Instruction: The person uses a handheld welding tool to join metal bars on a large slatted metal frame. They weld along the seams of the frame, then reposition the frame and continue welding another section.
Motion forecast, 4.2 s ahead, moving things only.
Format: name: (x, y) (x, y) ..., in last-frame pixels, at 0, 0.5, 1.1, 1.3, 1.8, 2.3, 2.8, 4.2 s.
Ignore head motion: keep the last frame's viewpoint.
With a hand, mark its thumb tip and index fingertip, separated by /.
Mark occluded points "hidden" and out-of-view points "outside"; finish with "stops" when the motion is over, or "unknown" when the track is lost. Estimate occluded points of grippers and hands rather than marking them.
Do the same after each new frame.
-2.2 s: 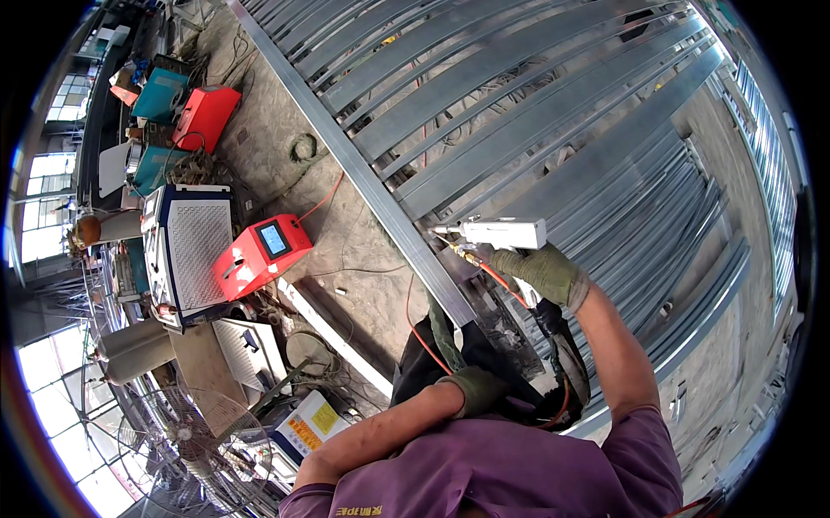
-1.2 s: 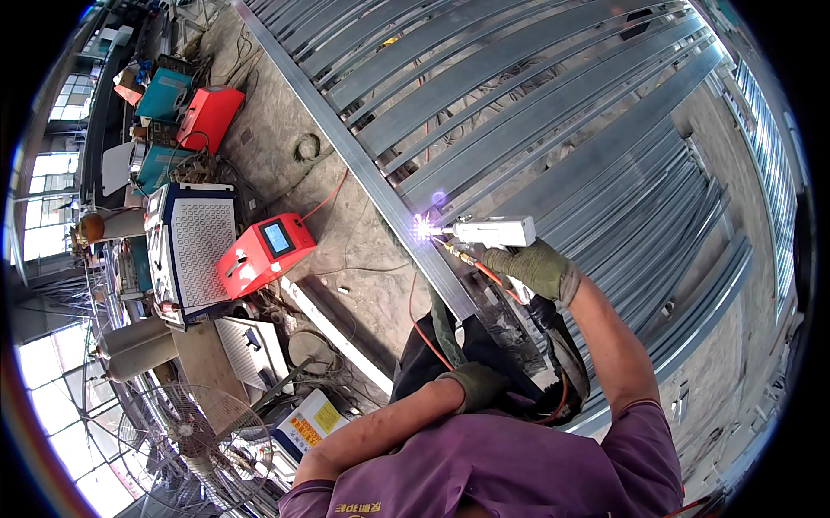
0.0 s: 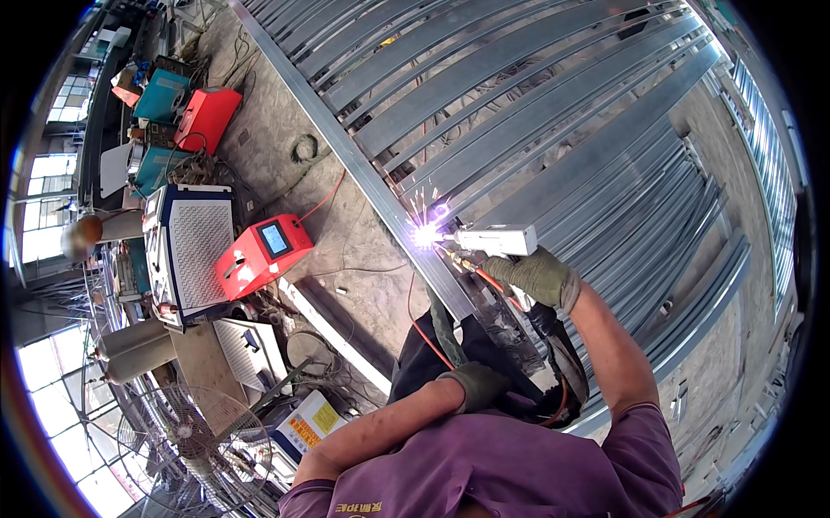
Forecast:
white handheld laser welding gun: (499, 241) (499, 245) (525, 254) (527, 265) (513, 258) (510, 257) (508, 259) (511, 264)
left hand: (496, 395)/(499, 391) (495, 392)/(498, 387) (477, 402)/(480, 397) (476, 407)/(478, 404) (484, 403)/(487, 398) (489, 401)/(493, 396) (492, 401)/(495, 396) (497, 403)/(499, 399)
right hand: (487, 264)/(476, 245) (485, 270)/(479, 251) (507, 278)/(510, 268) (505, 289)/(510, 274) (496, 282)/(493, 261) (494, 282)/(488, 260) (495, 281)/(487, 259) (501, 286)/(491, 264)

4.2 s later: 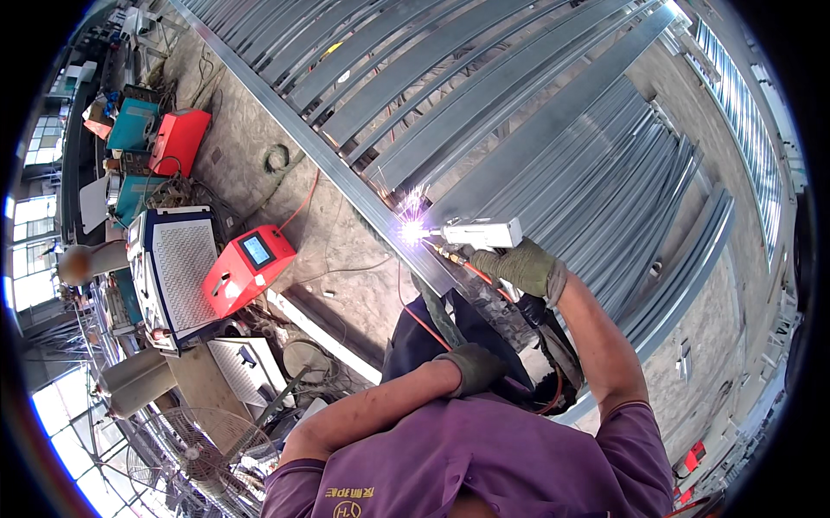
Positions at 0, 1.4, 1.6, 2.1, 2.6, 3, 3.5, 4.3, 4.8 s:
white handheld laser welding gun: (485, 234) (490, 239) (492, 240) (493, 242) (495, 244) (497, 245) (498, 248) stops
green sleeved welding cable: (442, 324) (449, 325) (449, 327) (450, 327) (452, 327) (453, 328) stops
right hand: (477, 256)/(465, 238) (481, 264)/(472, 242) (481, 265)/(473, 242) (480, 269)/(471, 243) (486, 269)/(476, 247) (485, 274)/(476, 247) (488, 271)/(479, 251) (492, 274)/(483, 254) (492, 277)/(482, 258)

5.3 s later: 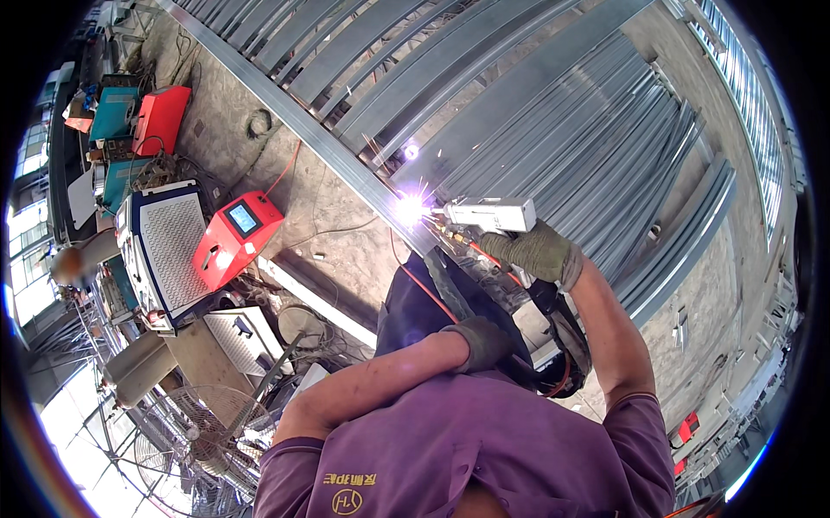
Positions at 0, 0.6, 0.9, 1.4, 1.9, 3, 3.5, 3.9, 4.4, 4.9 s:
white handheld laser welding gun: (495, 214) (498, 217) (513, 212) (507, 201) (480, 187) (477, 189) (479, 191) (481, 194) (483, 196) (485, 199)
left hand: (500, 353)/(502, 351) (497, 355)/(500, 352) (491, 357)/(495, 353) stops
right hand: (481, 240)/(472, 216) (485, 241)/(475, 219) (498, 237)/(493, 215) (493, 227)/(487, 206) (470, 214)/(463, 196) (466, 216)/(457, 197) (468, 217)/(458, 198) (470, 220)/(460, 198) stops

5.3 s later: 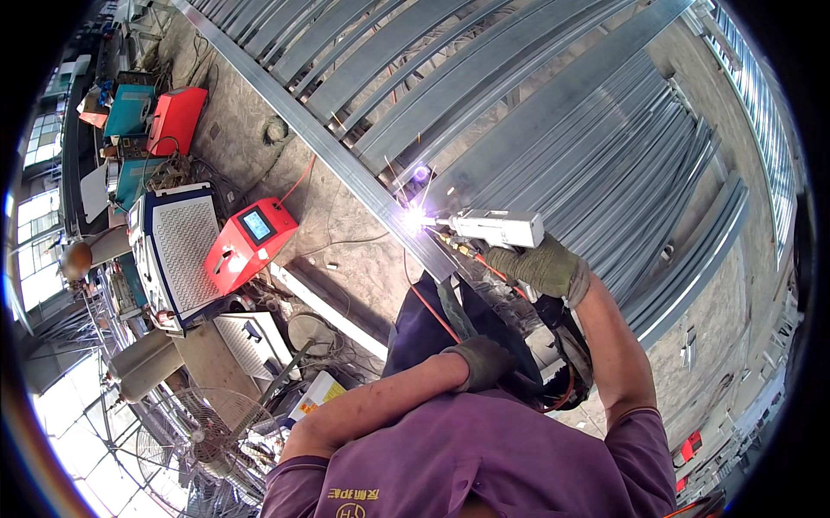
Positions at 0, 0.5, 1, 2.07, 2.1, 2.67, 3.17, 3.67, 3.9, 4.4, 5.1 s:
white handheld laser welding gun: (503, 229) (506, 233) (508, 236) (514, 244) (514, 244) (516, 247) (515, 250) (608, 202) (683, 194) (611, 175) (140, 371)
green sleeved welding cable: (455, 312) (454, 313) (454, 314) hidden hidden (456, 315) (460, 312) (449, 305) (539, 354) (475, 346) (249, 385)
right hand: (488, 260)/(480, 232) (488, 261)/(481, 234) (495, 263)/(486, 238) (497, 273)/(492, 247) (497, 274)/(493, 249) (500, 277)/(495, 250) (502, 274)/(500, 255) (601, 223)/(598, 219) (674, 198)/(667, 196) (582, 196)/(577, 192) (290, 368)/(281, 339)

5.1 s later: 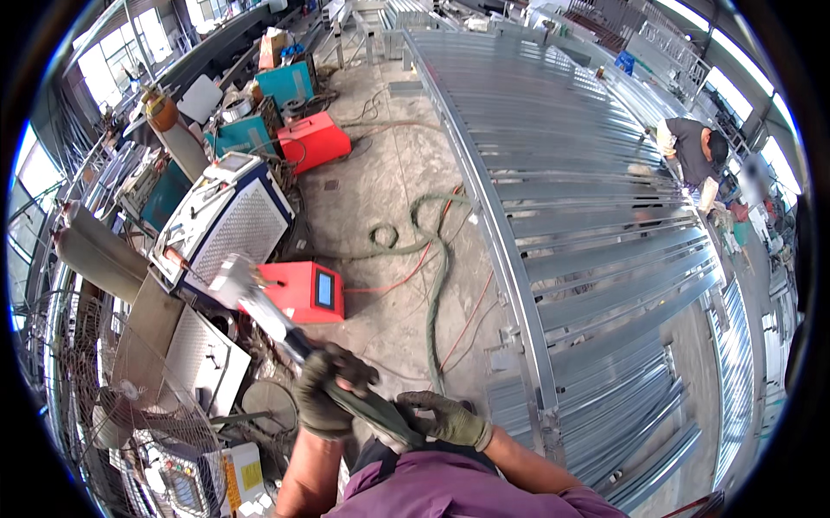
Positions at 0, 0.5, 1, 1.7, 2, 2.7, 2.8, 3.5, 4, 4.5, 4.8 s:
white handheld laser welding gun: (246, 291) (56, 374) (119, 312) (250, 238) (273, 199) (271, 155) (273, 150) (296, 104) (300, 72) (296, 66) (303, 57)
green sleeved welding cable: (379, 417) (305, 441) (368, 385) (421, 321) (398, 273) (366, 211) (381, 201) (367, 140) (357, 102) (358, 84) (364, 69)
left hand: (321, 357)/(339, 365) (137, 457)/(156, 446) (194, 369)/(217, 364) (293, 266)/(314, 259) (304, 217)/(317, 212) (295, 161)/(302, 163) (303, 153)/(310, 154) (313, 109)/(320, 108) (312, 78)/(318, 75) (310, 69)/(315, 70) (314, 58)/(318, 59)
right hand: (411, 424)/(404, 398) (359, 412)/(364, 381) (443, 325)/(446, 318) (498, 289)/(495, 281) (489, 275)/(488, 273) (418, 242)/(421, 243) (421, 231)/(426, 234) (424, 172)/(426, 177) (402, 128)/(407, 136) (388, 98)/(392, 105) (392, 79)/(393, 85)

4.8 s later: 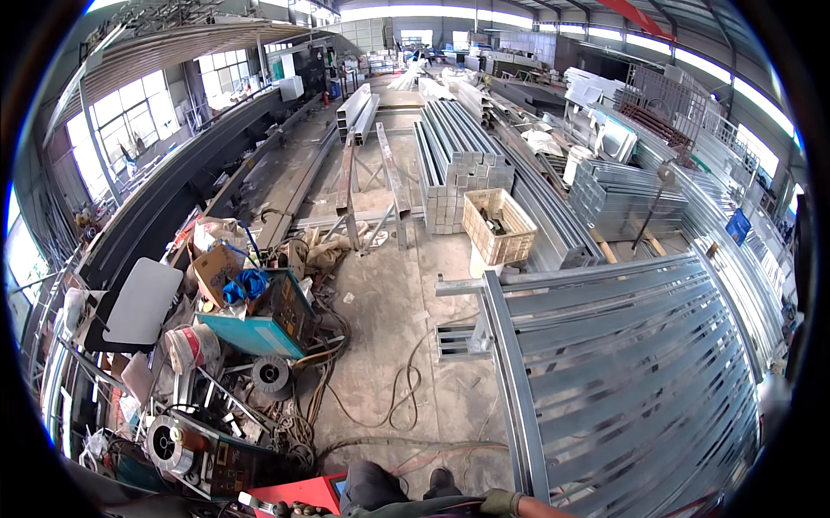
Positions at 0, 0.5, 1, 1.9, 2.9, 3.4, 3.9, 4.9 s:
white handheld laser welding gun: (253, 501) (258, 364) (280, 259) (363, 173) (434, 117) (506, 132) (586, 152) (670, 214)
green sleeved welding cable: (415, 509) (390, 421) (340, 323) (382, 233) (439, 171) (499, 169) (551, 197) (602, 227)
left hand: (282, 492)/(295, 493) (305, 375)/(315, 381) (288, 270)/(295, 273) (365, 182)/(367, 187) (430, 122)/(431, 127) (499, 133)/(501, 135) (575, 161)/(576, 163) (653, 212)/(650, 212)
right hand: (477, 508)/(475, 508) (469, 454)/(470, 450) (402, 369)/(410, 377) (409, 283)/(413, 291) (455, 210)/(459, 215) (522, 205)/(529, 208) (554, 257)/(558, 261) (560, 262)/(560, 272)

